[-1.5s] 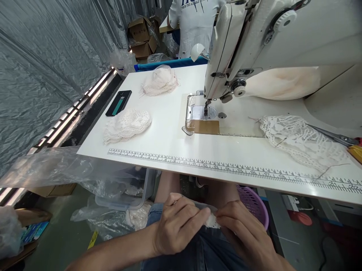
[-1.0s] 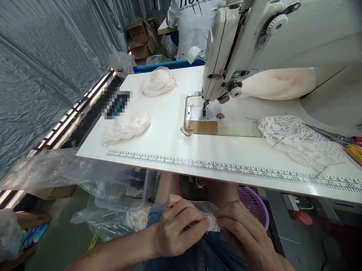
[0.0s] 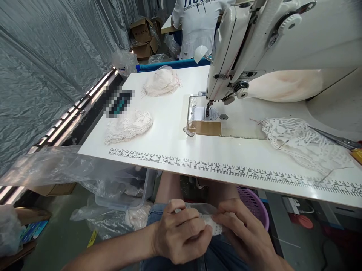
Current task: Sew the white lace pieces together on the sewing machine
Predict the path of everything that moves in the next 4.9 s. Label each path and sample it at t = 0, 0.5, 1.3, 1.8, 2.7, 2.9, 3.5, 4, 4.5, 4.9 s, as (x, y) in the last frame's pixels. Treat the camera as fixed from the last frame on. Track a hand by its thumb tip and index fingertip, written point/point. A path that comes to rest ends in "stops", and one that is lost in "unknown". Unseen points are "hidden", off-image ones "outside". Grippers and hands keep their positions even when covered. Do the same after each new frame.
white lace piece with sheer mesh lining: (210, 221) (210, 223) (208, 223) (178, 188) (197, 122) (203, 115) (199, 109) (200, 99) (193, 104) (194, 106)
white patterned lace panel: (303, 144) (303, 144) (303, 144) (303, 144) (303, 144) (303, 144) (303, 144) (303, 144) (259, 140) (250, 132)
left hand: (206, 232)/(212, 232) (206, 218)/(211, 225) (213, 220)/(200, 213) (204, 166)/(197, 162) (196, 103)/(197, 107) (207, 119)/(205, 123) unknown
right hand: (223, 220)/(213, 220) (217, 218)/(211, 219) (209, 228)/(218, 239) (200, 172)/(219, 188) (222, 125)/(205, 125) (222, 125)/(207, 124) (217, 131)/(208, 127) (215, 128)/(215, 137) (238, 128)/(231, 135) (222, 118)/(215, 121)

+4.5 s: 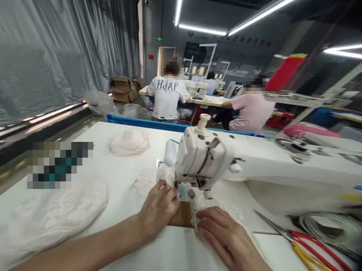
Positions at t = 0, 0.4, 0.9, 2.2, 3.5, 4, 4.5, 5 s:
white patterned lace panel: (221, 217) (211, 204) (210, 207) (211, 207) (211, 206) (212, 206) (211, 206) (212, 211)
right hand: (206, 224)/(199, 231) (189, 202)/(182, 202) (194, 206)/(183, 199) (194, 208)/(182, 198) (189, 209)/(181, 197) (192, 210)/(182, 200) (192, 211)/(181, 199) (194, 209)/(183, 202)

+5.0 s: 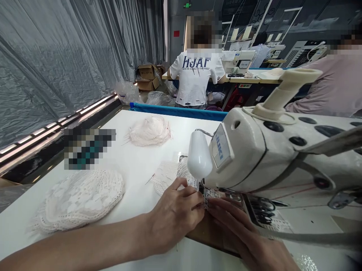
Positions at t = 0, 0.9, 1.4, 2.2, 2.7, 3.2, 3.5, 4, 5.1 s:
white patterned lace panel: (252, 224) (248, 217) (252, 220) (258, 226) (255, 223) (255, 225) stops
left hand: (201, 204)/(199, 213) (205, 211)/(201, 209) (207, 210)/(202, 206) (200, 206)/(200, 213) (200, 204)/(201, 211) (202, 206)/(201, 212) (204, 209)/(202, 212) (205, 210)/(201, 212) (208, 214)/(203, 214)
right hand: (227, 226)/(211, 210) (220, 231)/(202, 217) unknown

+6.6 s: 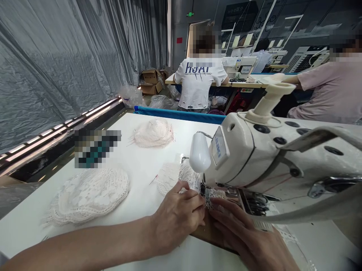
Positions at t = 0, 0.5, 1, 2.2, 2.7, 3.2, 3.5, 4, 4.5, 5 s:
white lace piece with sheer mesh lining: (183, 175) (183, 175) (183, 175) (184, 175) (186, 173) (177, 199) (208, 247) (210, 234) (214, 216) (215, 206)
white patterned lace panel: (257, 224) (257, 225) (257, 225) hidden hidden (320, 247) (308, 241) stops
left hand: (208, 213)/(202, 212) (209, 215)/(202, 212) (210, 216)/(203, 212) (201, 203)/(199, 214) (202, 204)/(194, 208) (185, 209)/(196, 212) (197, 239)/(199, 202) (191, 212)/(194, 220) (191, 202)/(196, 207) (200, 215)/(208, 216)

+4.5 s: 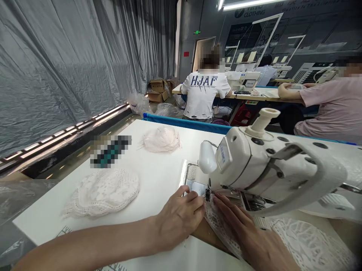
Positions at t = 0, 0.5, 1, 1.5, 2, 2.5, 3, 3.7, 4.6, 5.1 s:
white lace piece with sheer mesh lining: (218, 221) (220, 211) (221, 211) (221, 210) (222, 210) (221, 210) (222, 211) (221, 201) (221, 204) (223, 205)
left hand: (197, 206)/(201, 212) (205, 218)/(213, 220) (203, 216)/(209, 220) (199, 225)/(206, 223) (202, 224)/(203, 231) (200, 225)/(201, 231) (199, 221)/(213, 220) (199, 214)/(212, 208) (195, 209)/(207, 205) (192, 211)/(208, 202)
right hand: (242, 223)/(215, 200) (225, 246)/(210, 235) (225, 246)/(214, 234) (231, 241)/(216, 232) (222, 245)/(211, 234) (216, 262)/(211, 231) (217, 262)/(211, 234) (218, 240)/(214, 207) (217, 244)/(212, 218) (226, 230)/(214, 220)

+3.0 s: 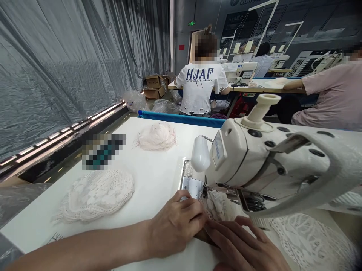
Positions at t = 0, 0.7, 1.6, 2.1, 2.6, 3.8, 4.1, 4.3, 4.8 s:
white lace piece with sheer mesh lining: (219, 208) (218, 197) (218, 201) (220, 202) hidden hidden hidden hidden hidden
left hand: (196, 220)/(210, 218) (196, 212)/(209, 204) (191, 207)/(204, 202) (188, 210)/(204, 199) unknown
right hand: (214, 262)/(208, 232) (215, 239)/(211, 203) (214, 243)/(209, 215) (223, 229)/(211, 218) unknown

